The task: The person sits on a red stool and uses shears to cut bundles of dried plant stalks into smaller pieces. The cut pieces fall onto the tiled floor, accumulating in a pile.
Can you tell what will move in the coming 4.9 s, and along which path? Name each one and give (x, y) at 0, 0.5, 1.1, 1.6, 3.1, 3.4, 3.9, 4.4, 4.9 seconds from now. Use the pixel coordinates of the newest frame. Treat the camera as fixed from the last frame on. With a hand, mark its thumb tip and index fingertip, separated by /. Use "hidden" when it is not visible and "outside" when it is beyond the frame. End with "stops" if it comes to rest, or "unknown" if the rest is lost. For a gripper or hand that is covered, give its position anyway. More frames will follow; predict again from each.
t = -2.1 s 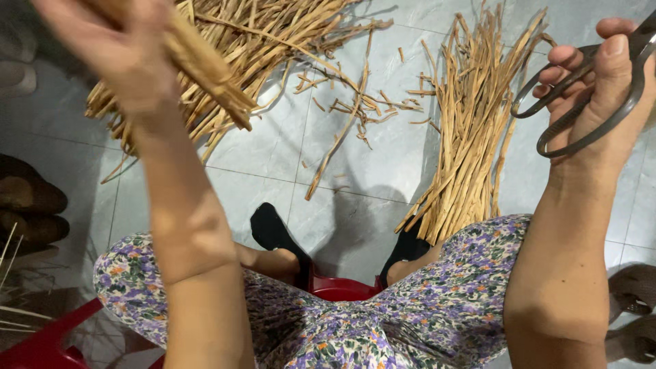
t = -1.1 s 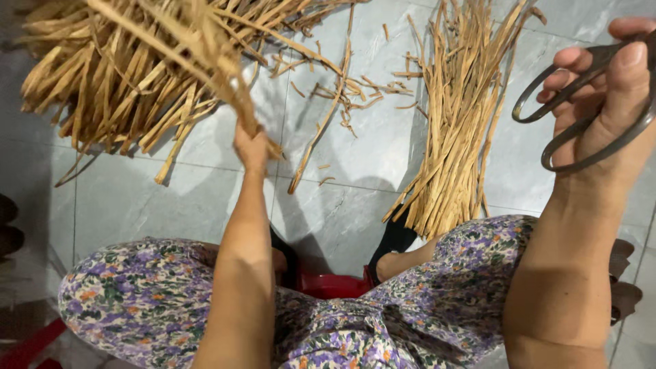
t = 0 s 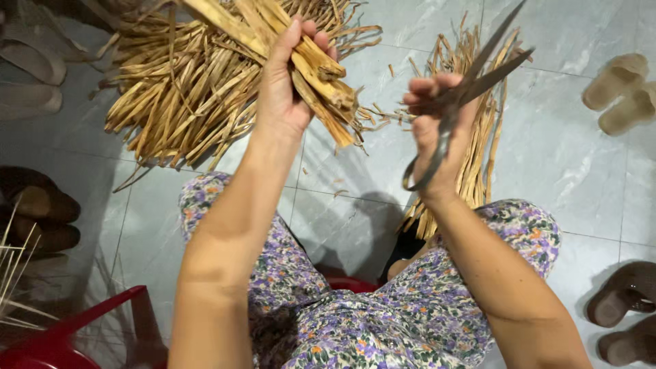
large metal shears: (453, 100) (447, 82) (436, 83) (373, 107) (413, 148) (425, 124) (441, 114) (419, 127) (409, 114)
bundle of dried stalks: (282, 51) (296, 61) (283, 43) (308, 49) (257, 89) (286, 93) (278, 92) (272, 101) (268, 105)
left hand: (295, 26)/(304, 23) (342, 59)/(345, 55) (319, 47)/(319, 31) (359, 74)/(369, 60) (278, 73)/(294, 71) (308, 116)/(305, 119) (291, 126)/(298, 121) (284, 137)/(286, 131) (271, 151)/(283, 140)
right hand: (422, 118)/(443, 82) (424, 95)/(444, 57) (392, 100)/(416, 69) (350, 135)/(380, 91) (392, 166)/(398, 143) (402, 148)/(410, 115) (410, 134)/(422, 105) (395, 149)/(402, 121) (418, 127)/(386, 118)

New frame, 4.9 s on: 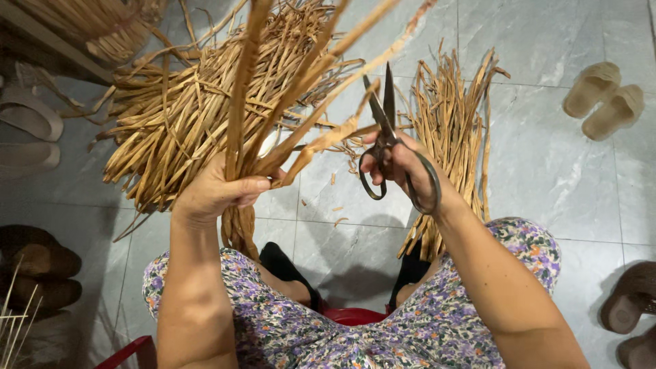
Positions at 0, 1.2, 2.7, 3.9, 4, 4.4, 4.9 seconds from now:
large metal shears: (390, 138) (420, 114) (431, 113) (397, 145) (393, 147) (385, 148) (379, 150)
bundle of dried stalks: (256, 144) (257, 142) (273, 138) (283, 139) (283, 139) (289, 143) (278, 144)
left hand: (263, 186)/(274, 174) (260, 187)/(269, 180) (269, 170)/(274, 157) (273, 159)/(273, 173) (272, 157)/(272, 178) (271, 156)/(274, 180) (263, 144)/(262, 188)
right hand: (399, 151)/(369, 143) (404, 126)/(401, 114) (410, 129)/(415, 106) (376, 165)/(379, 143) (373, 167)/(377, 147) (365, 166)/(369, 147) (360, 171)/(366, 144)

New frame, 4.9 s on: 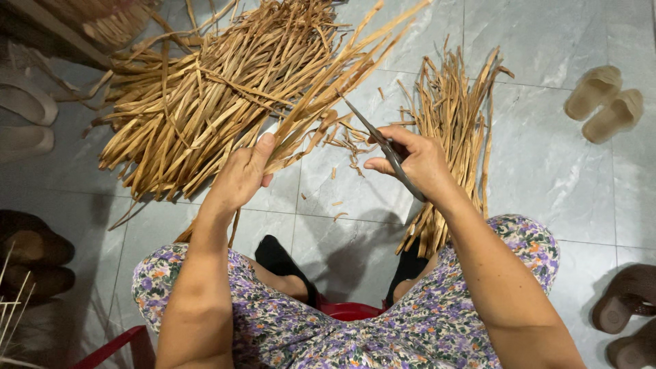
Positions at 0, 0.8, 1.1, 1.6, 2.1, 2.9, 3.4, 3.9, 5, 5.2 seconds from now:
large metal shears: (384, 146) (377, 142) (398, 124) (331, 176) (433, 131) outside (633, 170) (548, 161) (516, 129) (532, 136)
bundle of dried stalks: (287, 133) (297, 148) (255, 122) (280, 125) (425, 147) (477, 158) (463, 164) (448, 158) stops
bundle of dried stalks: hidden hidden hidden hidden hidden hidden hidden hidden (198, 116) (164, 110)
left hand: (267, 135)/(264, 179) (283, 144)/(275, 188) (240, 115)/(263, 143) (248, 108)/(296, 115) (384, 156)/(388, 104) (475, 191)/(447, 176) (468, 216)/(439, 193) (284, 125)/(261, 116) (206, 132)/(197, 129) (165, 97)/(161, 91)
right hand: (365, 166)/(372, 139) (359, 162)/(370, 133) (377, 142)/(383, 119) (318, 208)/(325, 157) (398, 139)/(421, 104) outside (648, 156)/(643, 140) (559, 135)/(544, 133) (508, 114)/(518, 99) (524, 118)/(532, 101)

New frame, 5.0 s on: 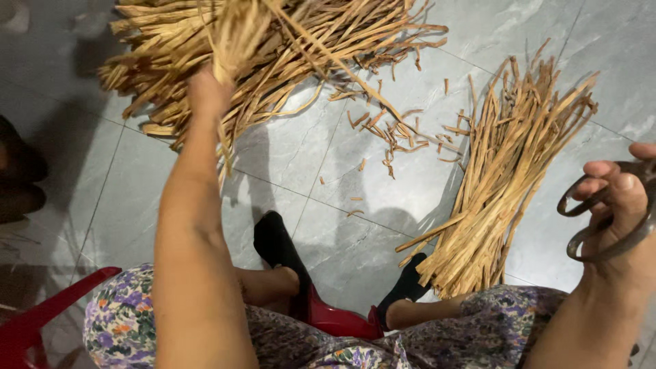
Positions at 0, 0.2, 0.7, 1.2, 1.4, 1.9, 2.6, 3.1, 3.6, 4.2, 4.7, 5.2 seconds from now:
large metal shears: (620, 200) (639, 216) (650, 218) (626, 207) (617, 200) (614, 198) (614, 193) (616, 188) (614, 201) (607, 191) (603, 183) (615, 188)
bundle of dried stalks: (228, 62) (188, 48) (330, 134) (324, 149) stops
left hand: (230, 79)/(221, 73) (193, 26)/(190, 17) (316, 184)/(321, 164) (283, 119)/(279, 108) (266, 103)/(266, 78) (328, 133)/(314, 127) (268, 159)/(262, 158) (326, 122)/(324, 115) unknown
right hand: (622, 181)/(636, 162) (642, 192)/(655, 172) outside (637, 185)/(648, 165) (619, 176)/(634, 158) (610, 174)/(626, 154) (597, 171)/(615, 159) (587, 170)/(608, 157) (609, 173)/(624, 157) (584, 170)/(601, 157) (577, 164)/(596, 153) (587, 168)/(609, 151)

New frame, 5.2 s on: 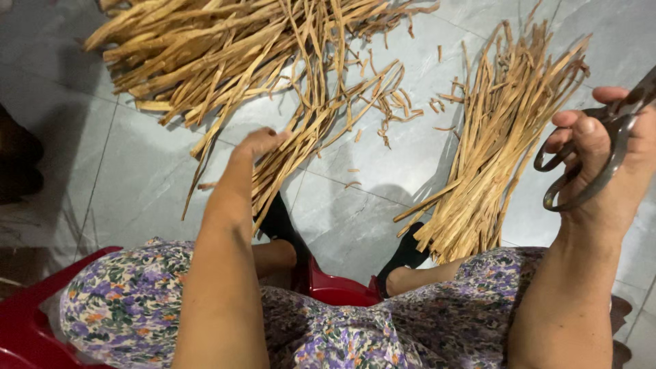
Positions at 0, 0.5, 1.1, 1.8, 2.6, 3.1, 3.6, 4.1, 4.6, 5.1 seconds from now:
large metal shears: (605, 138) (625, 129) (634, 136) (531, 115) (612, 120) (654, 128) (510, 108) (497, 126) (499, 133) (398, 157)
bundle of dried stalks: (310, 123) (338, 85) (307, 60) (416, 94) outside (235, 11) (479, 124) (387, 54) (367, 30) (334, 0)
left hand: (287, 149)/(272, 142) (321, 126)/(315, 118) (328, 106)/(320, 99) outside outside outside (444, 90)/(468, 99) outside outside outside
right hand: (580, 118)/(601, 102) (595, 117)/(613, 103) (602, 129)/(621, 111) (484, 128)/(513, 82) (568, 117)/(586, 96) (620, 110)/(639, 91) (469, 128)/(473, 97) (456, 147)/(467, 114) (446, 145)/(467, 120) (365, 175)/(387, 147)

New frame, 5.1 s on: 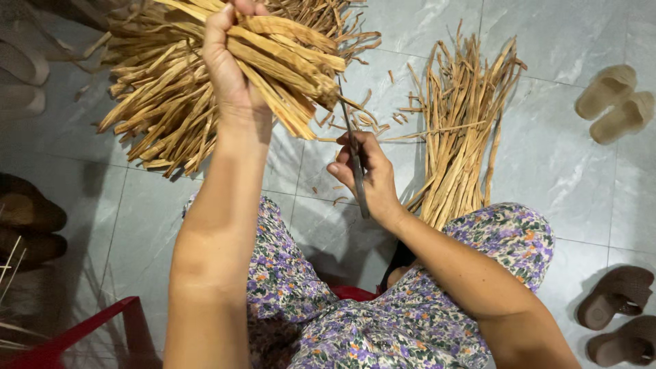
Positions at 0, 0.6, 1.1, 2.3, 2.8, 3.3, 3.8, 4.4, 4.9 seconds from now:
large metal shears: (353, 149) (352, 151) (357, 147) (364, 136) (350, 195) (342, 218) (396, 149) (426, 126) (431, 115)
bundle of dried stalks: (256, 51) (265, 54) (271, 58) (330, 96) (300, 108) (297, 115) (271, 88) (306, 99) (304, 98)
left hand: (227, 5)/(234, 9) (238, 10)/(232, 0) (247, 18)/(235, 1) (353, 98)/(359, 94) (286, 33)/(295, 36) (282, 23)/(297, 33) (289, 46)/(299, 65) (334, 92)/(330, 101) (325, 101)/(322, 106)
right hand: (330, 168)/(343, 144) (329, 169)/(341, 154) (332, 166)/(344, 151) (339, 162)/(361, 107) (335, 207)/(344, 167) (335, 235)/(337, 201) (373, 168)/(390, 134) (402, 139)/(411, 113) (406, 130)/(415, 112)

